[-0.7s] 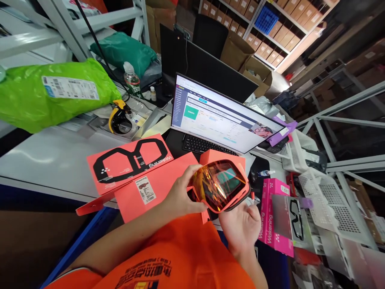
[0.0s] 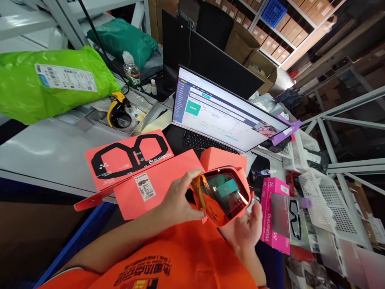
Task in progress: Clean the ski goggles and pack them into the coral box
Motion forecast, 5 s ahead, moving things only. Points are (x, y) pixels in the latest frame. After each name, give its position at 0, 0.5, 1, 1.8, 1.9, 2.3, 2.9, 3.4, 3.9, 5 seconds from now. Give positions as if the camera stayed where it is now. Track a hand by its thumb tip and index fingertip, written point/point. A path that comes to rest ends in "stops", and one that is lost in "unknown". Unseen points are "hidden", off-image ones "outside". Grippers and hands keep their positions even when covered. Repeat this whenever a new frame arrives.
coral ski goggles: (220, 195) (218, 193) (221, 194) (227, 206) (229, 208) (223, 200) (215, 186) (209, 175) (192, 172) (210, 168)
small cleaning cloth: hidden hidden hidden hidden hidden hidden hidden hidden (267, 151) (270, 167)
white translucent wrapping bag: (255, 203) (255, 203) (255, 203) (255, 203) (255, 203) (255, 203) (255, 203) (255, 203) (255, 203) (296, 207)
left hand: (201, 205)/(203, 173) (200, 203)/(203, 172) (202, 205)/(207, 173) (204, 214)/(212, 180) (204, 214)/(213, 180) (200, 207)/(208, 176) (199, 198)/(203, 172) (199, 189)/(194, 166) (191, 175)/(176, 160) (207, 185)/(195, 161)
right hand: (256, 199)/(228, 185) (251, 195)/(222, 177) (255, 187)/(238, 179) unknown

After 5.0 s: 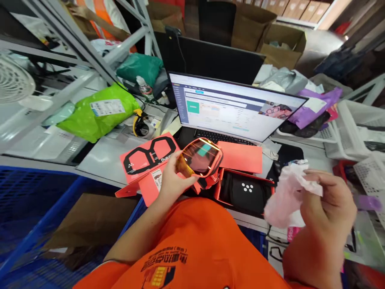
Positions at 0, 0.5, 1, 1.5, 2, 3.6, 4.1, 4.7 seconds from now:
coral ski goggles: (200, 158) (196, 165) (205, 175) (200, 185) (193, 183) (201, 156) (205, 158) (203, 193)
small cleaning cloth: (269, 152) hidden hidden hidden hidden (268, 147) (274, 149) (236, 181)
white translucent wrapping bag: (288, 193) (208, 198) (222, 214) (236, 228) (242, 212) (247, 182) stops
left hand: (197, 175)/(185, 153) (198, 180)/(189, 155) (192, 190)/(197, 155) (184, 188)/(193, 159) (181, 187)/(186, 156) (188, 161)/(191, 140) (189, 164)/(194, 141) (184, 184)/(212, 174)
right hand: (310, 182)/(305, 179) (263, 146)/(274, 129) unknown

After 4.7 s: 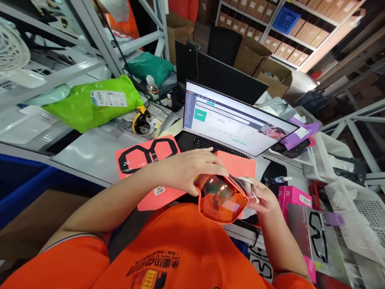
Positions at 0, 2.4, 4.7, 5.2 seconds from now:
coral ski goggles: (221, 198) (218, 190) (242, 208) (233, 200)
small cleaning cloth: (247, 189) (218, 216) hidden hidden
left hand: (200, 188)/(232, 180) (212, 222)/(209, 177) (215, 236)/(227, 192) (213, 220)/(222, 186)
right hand: (253, 187)/(250, 195) (220, 228)/(214, 222) unknown

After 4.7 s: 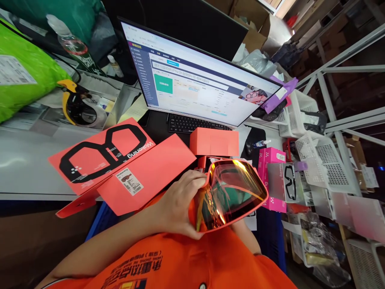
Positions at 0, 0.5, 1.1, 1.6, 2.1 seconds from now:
coral ski goggles: (230, 193) (219, 187) (204, 181) (175, 166) (177, 169)
small cleaning cloth: hidden hidden (218, 195) (263, 146) (248, 151)
white translucent wrapping bag: (239, 178) (239, 178) (239, 178) (239, 178) (228, 181)
left hand: (205, 228)/(211, 184) (201, 212)/(205, 176) (192, 202)/(192, 173) (169, 189)/(154, 155) (167, 191)/(152, 158)

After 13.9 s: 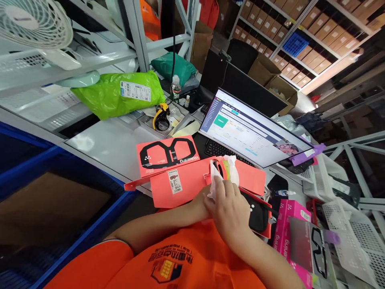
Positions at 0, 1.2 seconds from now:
coral ski goggles: (221, 172) (236, 190)
white translucent wrapping bag: (227, 173) (234, 193)
left hand: (229, 198)/(232, 198) (215, 212)/(230, 190)
right hand: (209, 188)/(211, 177) (239, 202)/(249, 175)

